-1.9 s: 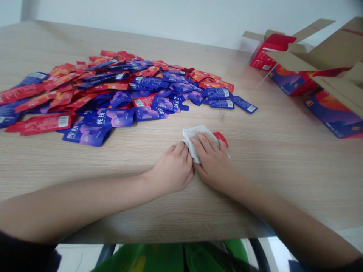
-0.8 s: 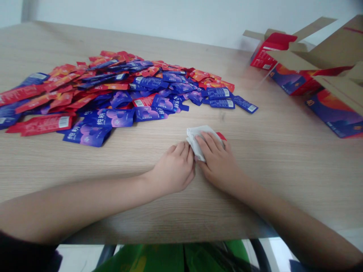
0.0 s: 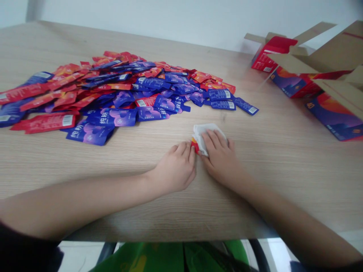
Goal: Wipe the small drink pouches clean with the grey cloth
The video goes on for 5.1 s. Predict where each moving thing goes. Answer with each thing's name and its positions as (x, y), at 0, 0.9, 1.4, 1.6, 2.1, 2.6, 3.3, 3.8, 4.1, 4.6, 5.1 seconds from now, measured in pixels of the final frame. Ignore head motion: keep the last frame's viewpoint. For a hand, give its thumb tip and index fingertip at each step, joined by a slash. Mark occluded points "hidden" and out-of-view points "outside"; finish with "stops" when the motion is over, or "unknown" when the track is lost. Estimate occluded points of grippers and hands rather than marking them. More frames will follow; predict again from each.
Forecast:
grey cloth: (208, 136) (215, 133) (215, 132) (201, 138) (205, 136) (209, 135) (201, 139) (201, 139) (218, 132) (217, 132) (213, 134)
red drink pouch: (196, 147) (202, 145) (202, 145) (220, 136) (194, 147) (197, 146) (221, 138) (221, 137) (204, 144) (204, 144) (200, 145)
right hand: (202, 152)/(202, 135) (207, 147)/(208, 132) (208, 147)/(207, 132) (199, 155)/(197, 138) (200, 152)/(200, 136) (202, 150)/(203, 134) (199, 155)/(196, 138) (199, 155)/(195, 138) (211, 144)/(212, 130) (210, 145)/(211, 130) (207, 148)/(206, 133)

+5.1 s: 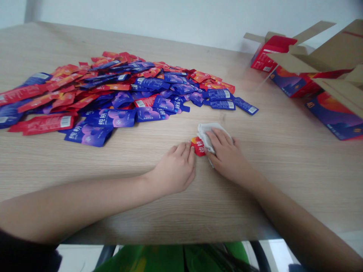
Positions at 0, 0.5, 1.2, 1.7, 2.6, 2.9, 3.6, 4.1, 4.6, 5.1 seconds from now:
grey cloth: (212, 134) (204, 137) (214, 134) (208, 136) (203, 138) (216, 134) (216, 134) (216, 133) (204, 137) (200, 139)
red drink pouch: (200, 146) (194, 149) (200, 146) (196, 147) (222, 137) (201, 146) (202, 145) (202, 145) (195, 149) (221, 138)
right hand: (207, 149)/(205, 134) (202, 154)/(200, 137) (207, 150)/(207, 133) (203, 153)/(202, 136) (200, 156)/(198, 138) (208, 148)/(209, 133) (208, 148)/(211, 133) (209, 148)/(210, 132) (202, 154)/(200, 137) (199, 157)/(196, 139)

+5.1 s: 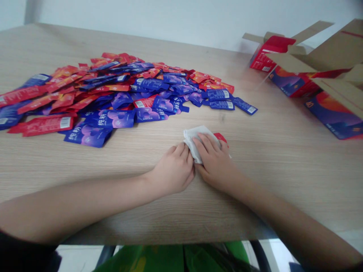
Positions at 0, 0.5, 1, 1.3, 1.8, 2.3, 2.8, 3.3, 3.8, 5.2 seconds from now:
grey cloth: (199, 139) (205, 137) (213, 133) (198, 140) (199, 140) (207, 136) (213, 133) (218, 132) (214, 135) (206, 136)
red drink pouch: (220, 138) (194, 148) (199, 146) (220, 139) (220, 138) (195, 147) (199, 146) (203, 145) (200, 146) (194, 148)
right hand: (197, 157)/(195, 139) (200, 154)/(199, 136) (206, 148)/(208, 132) (196, 158)/(193, 140) (197, 157)/(195, 139) (202, 152)/(201, 135) (206, 148)/(207, 132) (210, 146)/(211, 131) (207, 150)/(208, 133) (202, 153)/(200, 136)

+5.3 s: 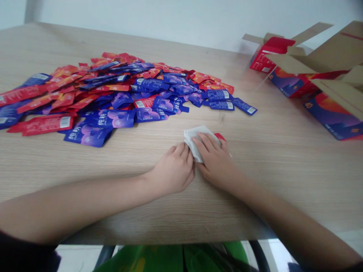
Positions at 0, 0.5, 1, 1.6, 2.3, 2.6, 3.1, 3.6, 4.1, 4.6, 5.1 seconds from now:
grey cloth: (200, 139) (216, 133) (213, 138) (216, 135) (222, 139) (209, 148) (207, 148) (188, 149) (216, 132) (194, 142) (209, 133)
red drink pouch: (220, 138) (203, 145) (202, 150) (195, 146) (205, 162) (195, 157) (190, 155) (208, 140) (199, 148) (212, 136) (196, 150)
left hand: (194, 167)/(192, 154) (193, 168)/(193, 149) (198, 161)/(193, 141) (188, 149)/(188, 139) (190, 161)/(197, 150) (188, 158)/(188, 144) (186, 170)/(181, 145) (192, 176)/(184, 151) (190, 178)/(186, 153) stops
right hand: (198, 156)/(194, 139) (217, 146)/(212, 131) (222, 149)/(208, 138) (220, 143)/(212, 137) (219, 137)/(217, 133) (208, 145)/(203, 141) (209, 146)/(206, 144) (192, 161)/(184, 142) (216, 140)/(211, 123) (188, 158)/(187, 140) (204, 147)/(206, 131)

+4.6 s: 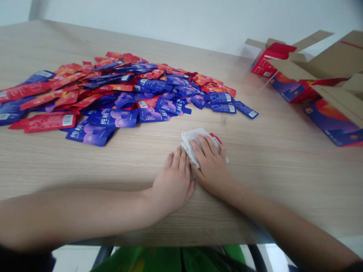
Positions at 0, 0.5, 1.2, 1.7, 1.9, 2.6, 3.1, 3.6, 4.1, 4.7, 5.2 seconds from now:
grey cloth: (197, 144) (212, 135) (199, 141) (208, 137) (204, 139) (205, 146) (201, 141) (204, 141) (206, 139) stops
red drink pouch: (216, 139) (199, 152) (216, 137) (197, 152) (192, 155) (193, 152) (191, 151) (192, 151) (194, 150) stops
right hand: (192, 160)/(190, 142) (207, 149)/(209, 133) (199, 158)/(195, 140) (205, 151)/(203, 136) (201, 155)/(198, 138) (202, 156)/(201, 139) (198, 158)/(197, 137) (199, 158)/(197, 138) (202, 154)/(201, 135) (205, 150)/(205, 133) (203, 151)/(203, 134)

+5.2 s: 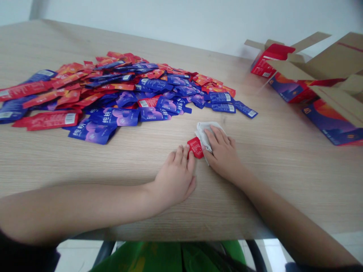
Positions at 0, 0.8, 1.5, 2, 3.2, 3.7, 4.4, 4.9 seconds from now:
grey cloth: (209, 136) (200, 139) (202, 139) (199, 140) (204, 139) (203, 140) (213, 135) (212, 136)
red drink pouch: (196, 147) (217, 136) (191, 149) (216, 135) (193, 148) (192, 148) (199, 146) (198, 147)
right hand: (203, 148)/(203, 132) (197, 155)/(195, 137) (199, 154)/(197, 136) (196, 156)/(194, 139) (202, 153)/(200, 136) (201, 154)/(199, 136) (208, 146)/(209, 131) (207, 148)/(208, 132)

